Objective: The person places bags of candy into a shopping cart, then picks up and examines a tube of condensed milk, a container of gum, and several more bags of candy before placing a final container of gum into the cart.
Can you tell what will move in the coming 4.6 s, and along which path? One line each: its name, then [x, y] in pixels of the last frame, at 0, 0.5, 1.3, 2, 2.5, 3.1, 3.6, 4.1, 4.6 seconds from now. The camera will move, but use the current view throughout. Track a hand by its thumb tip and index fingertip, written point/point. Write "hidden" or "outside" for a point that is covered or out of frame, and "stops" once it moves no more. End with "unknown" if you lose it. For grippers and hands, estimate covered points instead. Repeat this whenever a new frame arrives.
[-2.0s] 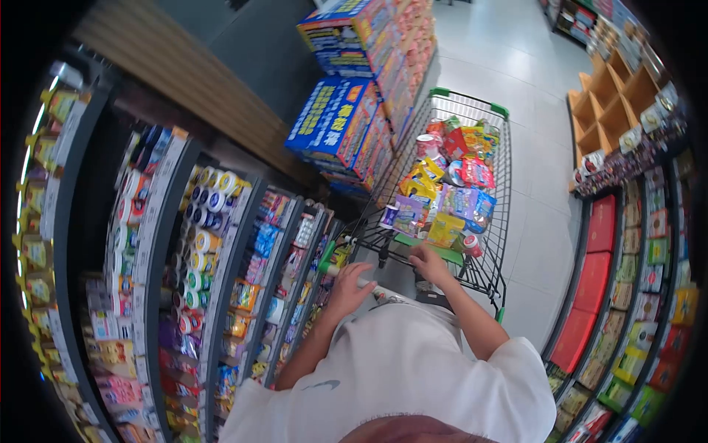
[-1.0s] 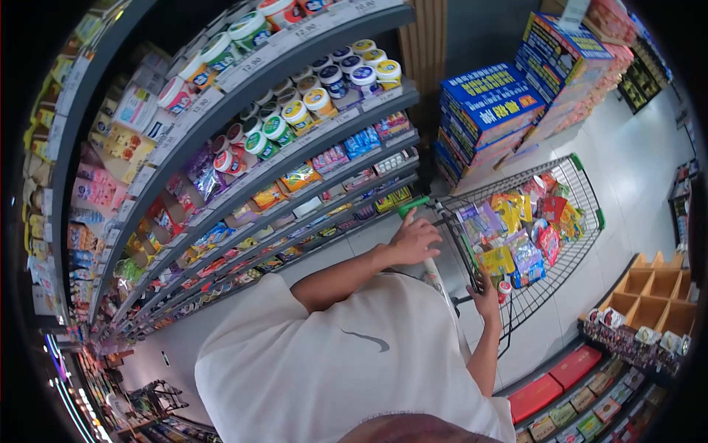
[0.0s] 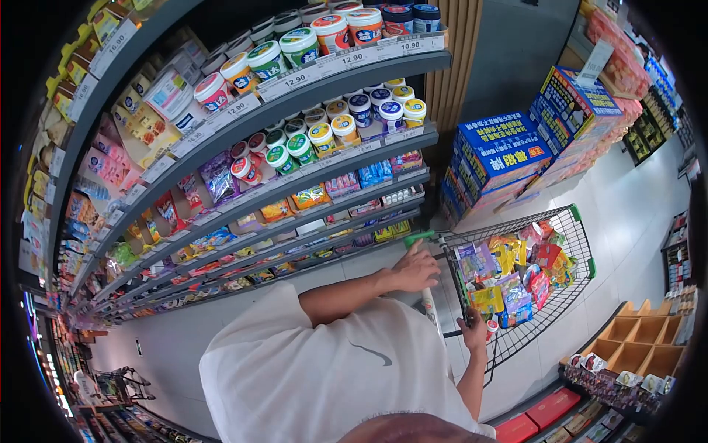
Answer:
orange gum container with white lid: [345, 130] [345, 130] [345, 130] [345, 130] [348, 127] [347, 158] [344, 192] [385, 217] [425, 261]
left hand: [435, 283]/[437, 273] [434, 284]/[436, 275] [388, 166]/[389, 153] [344, 144]/[333, 119] [359, 130]/[342, 109] [327, 146]/[351, 138] [318, 171]/[355, 168] [366, 181]/[410, 189] [417, 224]/[449, 237]
right hand: [458, 321]/[469, 308] [458, 321]/[469, 308] [458, 320]/[469, 309] [458, 321]/[468, 310] [458, 321]/[469, 309] [457, 321]/[468, 309] [461, 326]/[475, 306] [453, 298]/[469, 265] [413, 290]/[455, 238]

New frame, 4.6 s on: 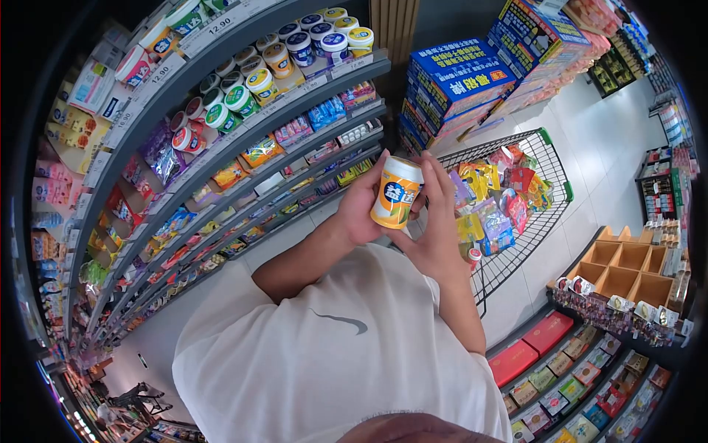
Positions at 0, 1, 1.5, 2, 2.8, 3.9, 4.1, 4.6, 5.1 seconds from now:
orange gum container with white lid: [396, 193] [400, 209] [398, 214] [408, 220] [402, 214] [477, 246] [472, 237] [469, 216] [460, 213]
left hand: [380, 153]/[419, 162] [389, 169]/[413, 172] [396, 186]/[408, 178] [396, 190]/[427, 195] [403, 195]/[406, 178] [417, 214]/[424, 208] [411, 207]/[419, 204] [408, 200]/[412, 198] [411, 212]/[422, 207]
right hand: [389, 228]/[428, 160] [390, 236]/[430, 177] [388, 240]/[425, 181] [388, 242]/[448, 193] [392, 244]/[432, 186] [464, 249]/[490, 242] [458, 241]/[484, 233] [459, 226]/[485, 216] [459, 242]/[459, 238]

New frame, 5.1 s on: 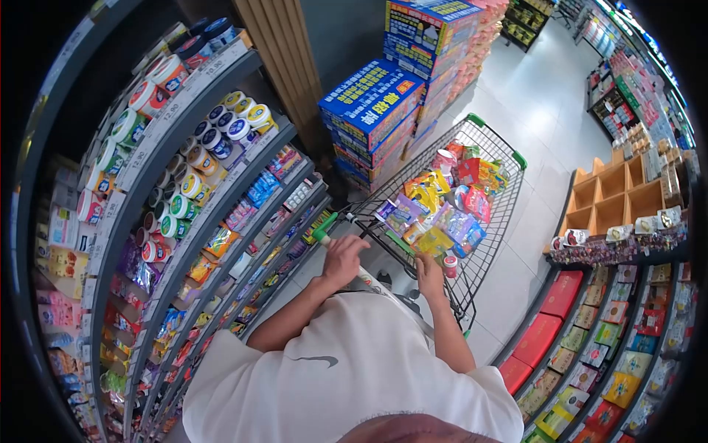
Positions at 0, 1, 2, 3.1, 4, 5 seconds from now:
left hand: [358, 254]/[365, 245] [374, 249]/[373, 246] [380, 260]/[378, 260] [373, 324]/[372, 317] [355, 342]/[355, 336] [264, 296]/[264, 289]
right hand: [418, 261]/[418, 257] [429, 257]/[425, 251] [434, 257]/[430, 253] [430, 291]/[428, 288] [413, 307]/[413, 302] [399, 314]/[399, 309]

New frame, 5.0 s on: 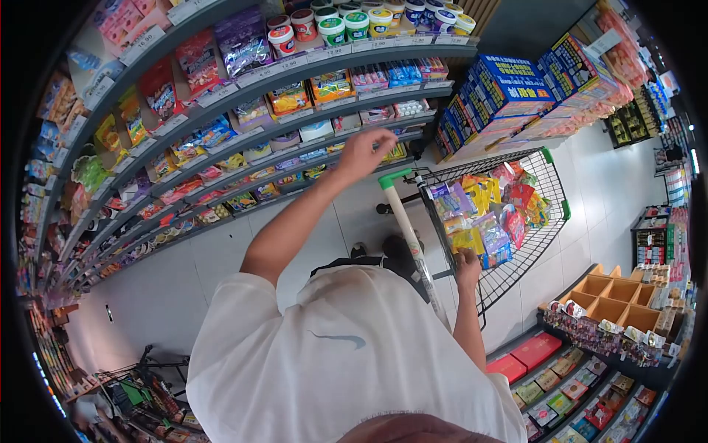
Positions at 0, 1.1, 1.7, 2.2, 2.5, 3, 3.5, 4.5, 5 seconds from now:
green gum container with white lid: [333, 31] [334, 18] [387, 179] [407, 221] [417, 228] [452, 229] [449, 228] [448, 236] [438, 232]
left hand: [391, 143]/[393, 138] [345, 25]/[327, 6] [385, 165]/[389, 160] [394, 203]/[419, 208] [404, 207]/[431, 211] [427, 223]/[456, 236] [443, 255]/[445, 218] [433, 243]/[438, 218] [433, 257]/[436, 217]
right hand: [461, 254]/[460, 250] [460, 250]/[459, 248] [459, 250]/[457, 248] [438, 246]/[462, 216] [407, 256]/[451, 205] [436, 250]/[494, 212] [432, 252]/[491, 217] [429, 257]/[483, 218] [425, 257]/[474, 221]

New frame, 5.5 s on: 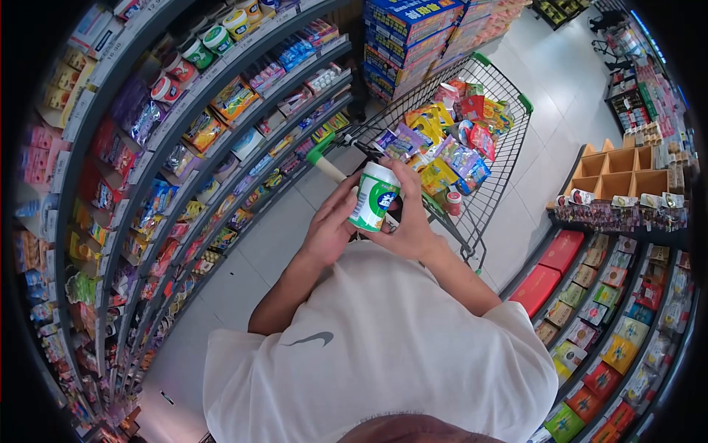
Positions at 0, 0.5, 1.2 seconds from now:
left hand: [355, 198]/[364, 174] [361, 200]/[355, 168] [378, 222]/[373, 188]
right hand: [368, 224]/[394, 163] [372, 224]/[389, 163] [372, 233]/[384, 174]

